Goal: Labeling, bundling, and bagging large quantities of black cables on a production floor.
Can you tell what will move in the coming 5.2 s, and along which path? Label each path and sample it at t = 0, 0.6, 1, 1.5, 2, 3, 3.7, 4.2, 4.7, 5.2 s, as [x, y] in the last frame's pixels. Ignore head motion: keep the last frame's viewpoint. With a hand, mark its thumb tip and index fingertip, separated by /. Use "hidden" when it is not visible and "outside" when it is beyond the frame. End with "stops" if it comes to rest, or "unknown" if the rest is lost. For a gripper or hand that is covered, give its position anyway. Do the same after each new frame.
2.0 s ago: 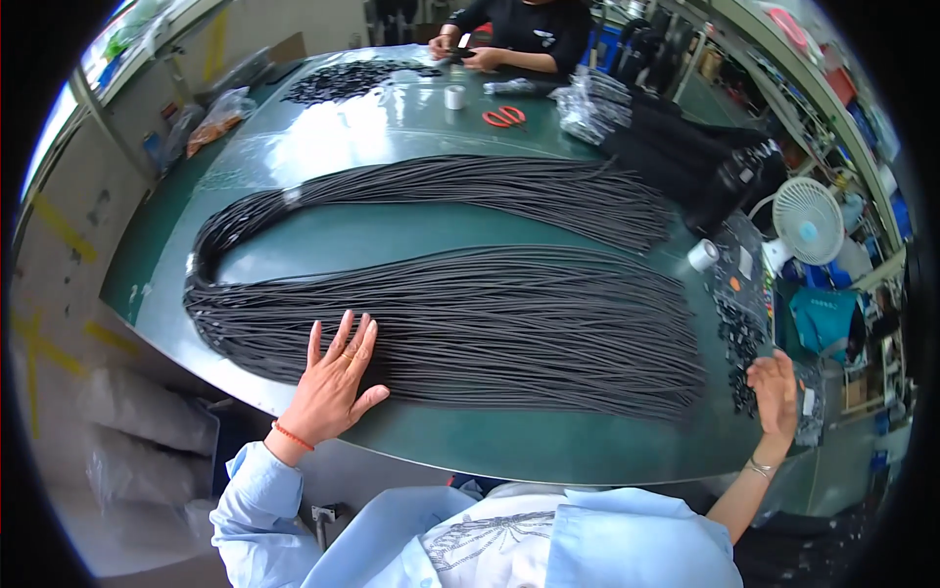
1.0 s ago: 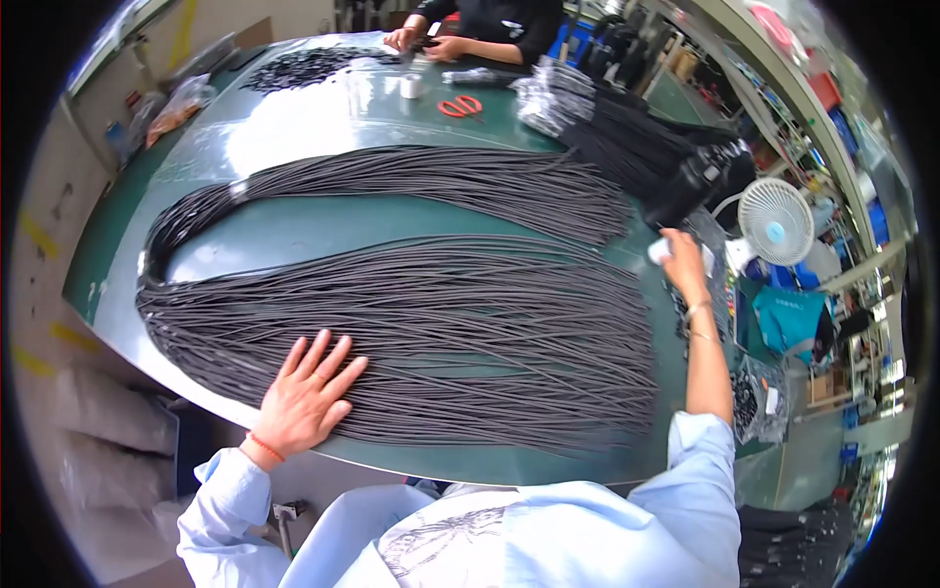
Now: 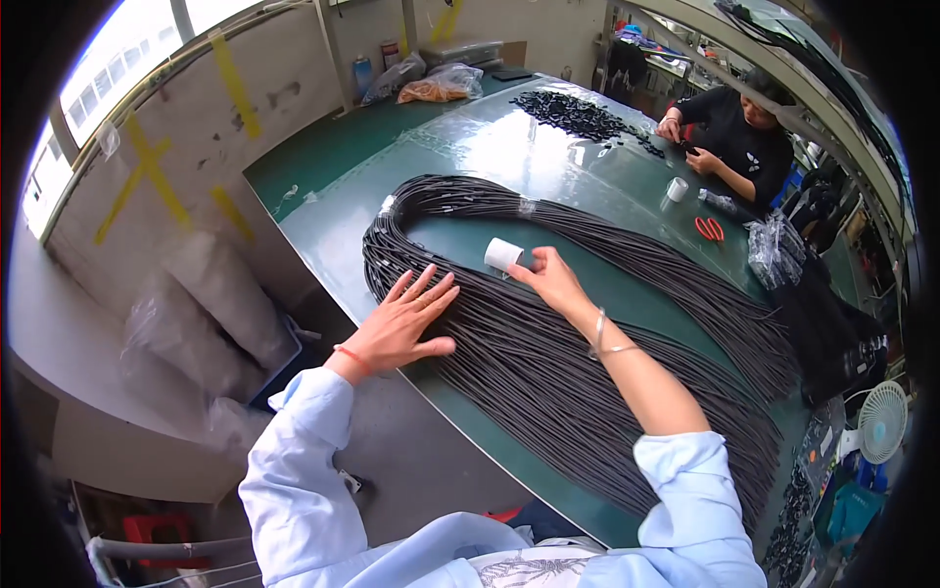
long bundle of black cables: [492, 331] [486, 322] [477, 325] [474, 315] [474, 319] [493, 272] [473, 295] [482, 293] [489, 307] [482, 301]
roll of clear wrapping film: [504, 256] [504, 260] [504, 260] [504, 260] [511, 252] [487, 306] [482, 329] [479, 345] [483, 332] [488, 316]
left hand: [448, 352]/[451, 285] [464, 338]/[498, 288] [452, 317]/[466, 325] [468, 293]/[481, 303] [500, 268]/[507, 249] [473, 334]/[490, 300] [481, 285]/[501, 274] [466, 350]/[489, 338] [477, 300]/[496, 279] [478, 341]/[521, 328]
right hand: [513, 264]/[536, 250] [495, 354]/[516, 317] [482, 362]/[501, 324] [477, 352]/[496, 324] [499, 346]/[506, 327] [518, 313]/[499, 295] [509, 308]/[502, 279] [510, 335]/[491, 318] [524, 322]/[512, 302] [518, 333]/[504, 315]

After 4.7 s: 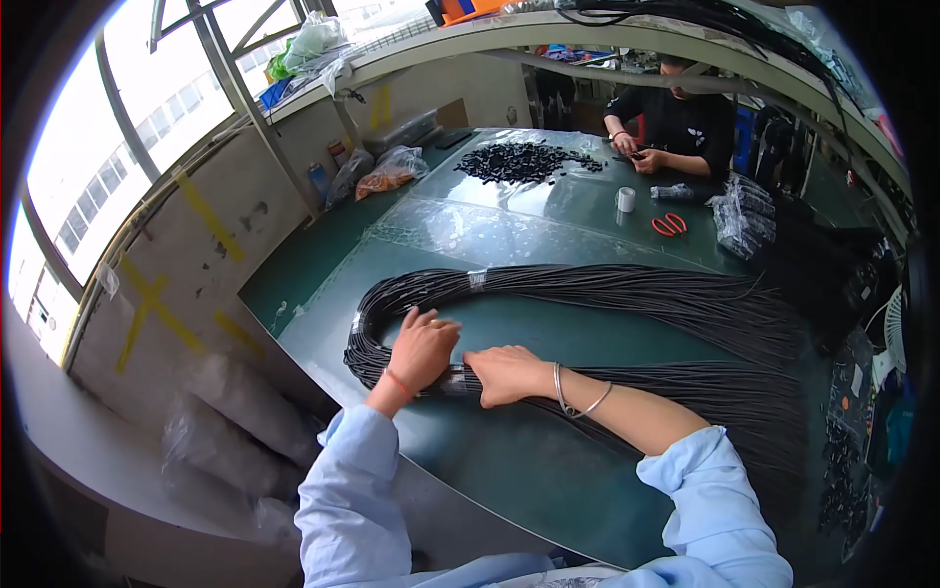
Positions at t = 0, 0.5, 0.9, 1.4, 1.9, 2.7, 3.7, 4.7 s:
long bundle of black cables: [458, 379] [454, 374] [442, 393] [441, 388] [440, 396] [486, 417] [514, 403] [531, 370]
roll of clear wrapping film: [449, 405] [445, 392] [451, 409] [458, 429] [448, 407] [433, 373] [812, 361] [815, 359]
left hand: [453, 373]/[465, 349] [451, 413]/[479, 395] [467, 375]/[480, 329] [444, 433]/[466, 415] [445, 370]/[450, 355] [446, 383]/[424, 352] [446, 365]/[433, 358] [489, 371]/[467, 376]
right hand: [493, 384]/[479, 369] [493, 394]/[479, 381] [483, 398]/[474, 379] [481, 415]/[467, 402] [471, 396]/[466, 376] [457, 420]/[460, 394] [802, 360]/[819, 338] [619, 380]/[614, 351]

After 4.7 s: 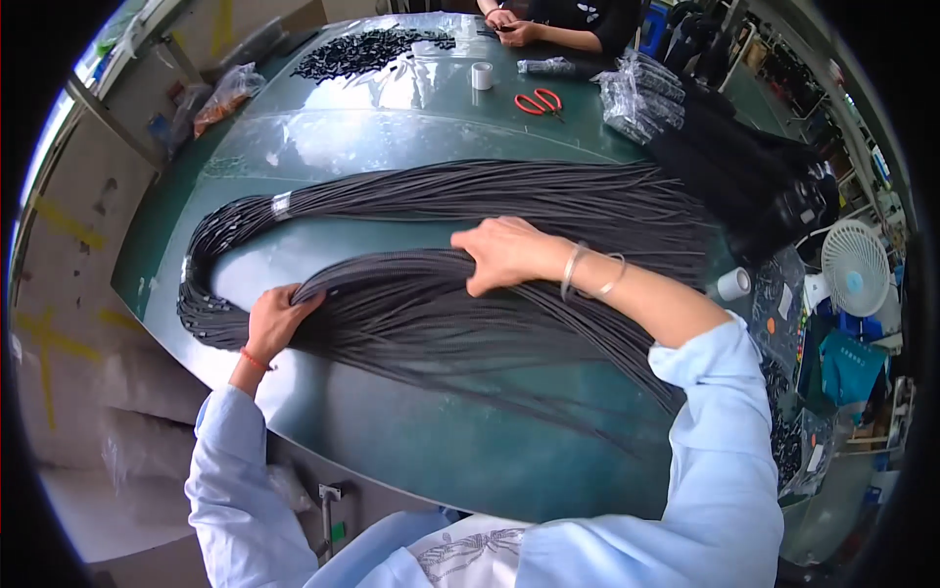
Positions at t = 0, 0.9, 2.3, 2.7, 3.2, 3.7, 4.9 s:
long bundle of black cables: [367, 294] [363, 242] [126, 261] hidden hidden hidden hidden
left hand: [323, 302]/[306, 310] [352, 323]/[325, 327] [266, 316]/[277, 323] [161, 102]/[207, 83] unknown
right hand: [474, 294]/[468, 257] [594, 212]/[615, 193] [224, 213]/[225, 196] unknown

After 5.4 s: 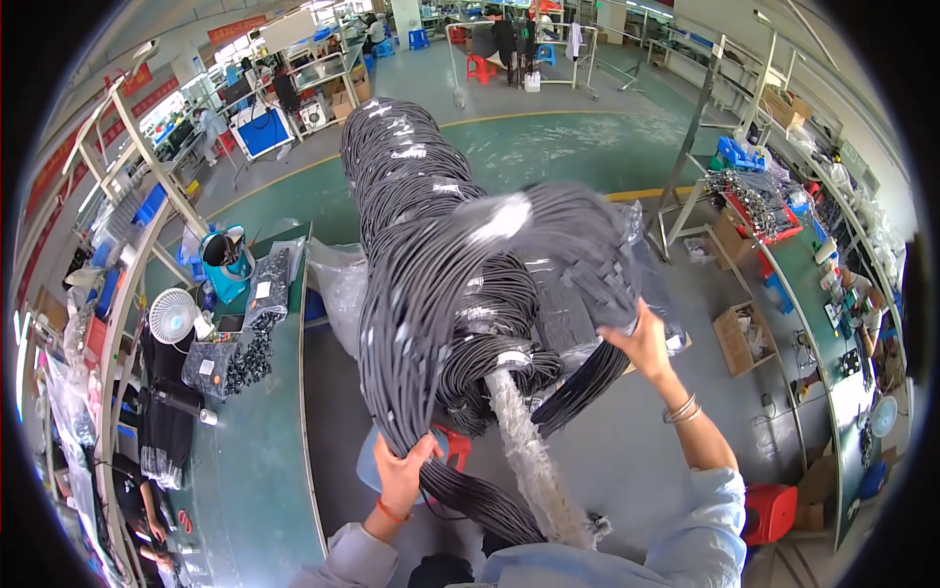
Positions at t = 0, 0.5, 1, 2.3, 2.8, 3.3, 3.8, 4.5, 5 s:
long bundle of black cables: [492, 225] [479, 342] [470, 314] stops
wheeled metal rack with white-wrapped bar: [521, 434] [521, 434] [542, 469] [580, 532] [573, 523] [557, 501] [532, 472] [501, 458] [440, 433]
left hand: [426, 438]/[422, 431] [440, 414]/[435, 412] [564, 559]/[588, 527] [564, 499]/[559, 499] [542, 474]/[539, 474] [521, 430]/[532, 419] [566, 534]/[544, 514] [553, 539]/[527, 543] [519, 553]/[503, 571]
right hand: [599, 330]/[620, 302] [553, 384]/[556, 360] outside/[632, 577] outside outside outside outside/[691, 574] [714, 524]/[714, 510] [747, 426]/[743, 418]

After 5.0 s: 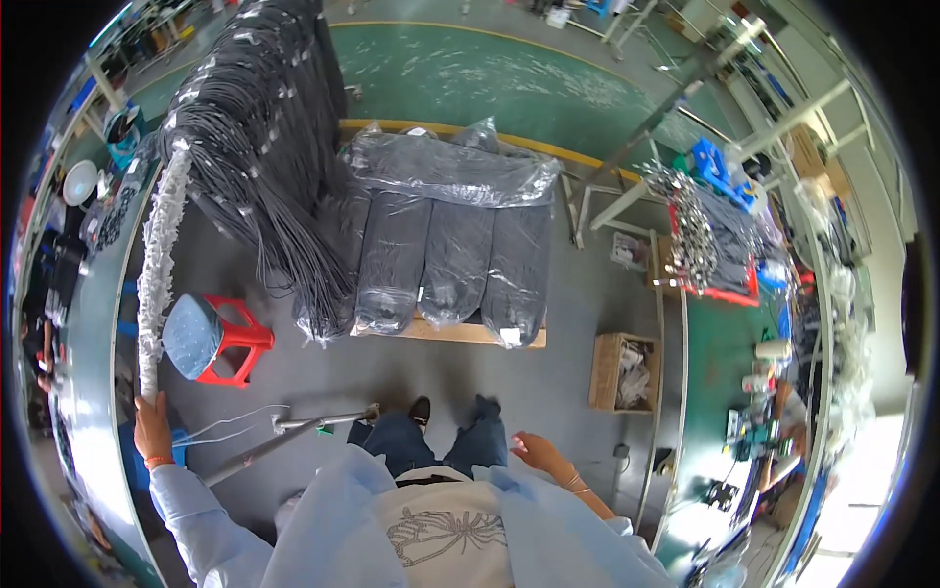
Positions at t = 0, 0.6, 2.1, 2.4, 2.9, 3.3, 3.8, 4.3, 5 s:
wheeled metal rack with white-wrapped bar: [159, 257] [308, 379] stops
clear plastic bag of black cables: [451, 169] [451, 169] [441, 179] [445, 197] [436, 251] [436, 251] [434, 257] [434, 253] [432, 246]
left hand: [157, 394]/[146, 404] [400, 455]/[380, 443] [521, 377]/[505, 377] [516, 386]/[500, 383] [478, 344]/[478, 330] [490, 353]/[491, 349] [491, 355]/[492, 349] [487, 344]/[487, 339] [494, 331]/[491, 335]
right hand: [509, 452]/[513, 439] [581, 316]/[582, 308] [530, 194]/[540, 199] [530, 252]/[536, 254] [502, 360]/[503, 359] [497, 335]/[491, 334] [492, 342]/[491, 343] [498, 331]/[495, 332] [506, 330]/[504, 330]

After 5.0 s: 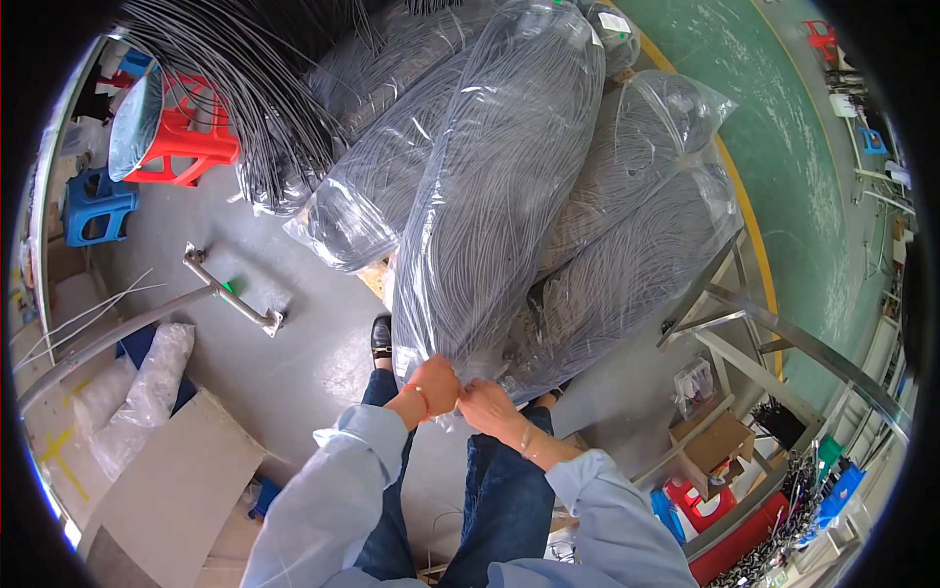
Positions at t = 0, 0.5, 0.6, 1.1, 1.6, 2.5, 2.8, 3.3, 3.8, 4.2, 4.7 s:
clear plastic bag of black cables: [493, 191] [493, 215] [492, 219] [496, 216] [491, 215] [488, 218] [482, 227] [487, 211] [484, 206] [468, 240] [476, 252]
left hand: [451, 395]/[445, 392] [448, 395]/[430, 394] [441, 391]/[423, 392] [446, 389]/[435, 387] [437, 355]/[442, 348] [443, 367]/[439, 365] [367, 369]/[361, 367] [464, 314]/[458, 298] [417, 341]/[399, 336] [352, 286]/[350, 275] [410, 431]/[406, 419]
right hand: [468, 405]/[467, 401] [519, 399]/[517, 397] [516, 401]/[515, 398] [463, 345]/[467, 334] [463, 354]/[462, 347] [487, 364]/[491, 360] [539, 373]/[546, 368] [479, 295]/[498, 286] [499, 313]/[511, 316] [612, 379]/[628, 369] [460, 440]/[460, 418]

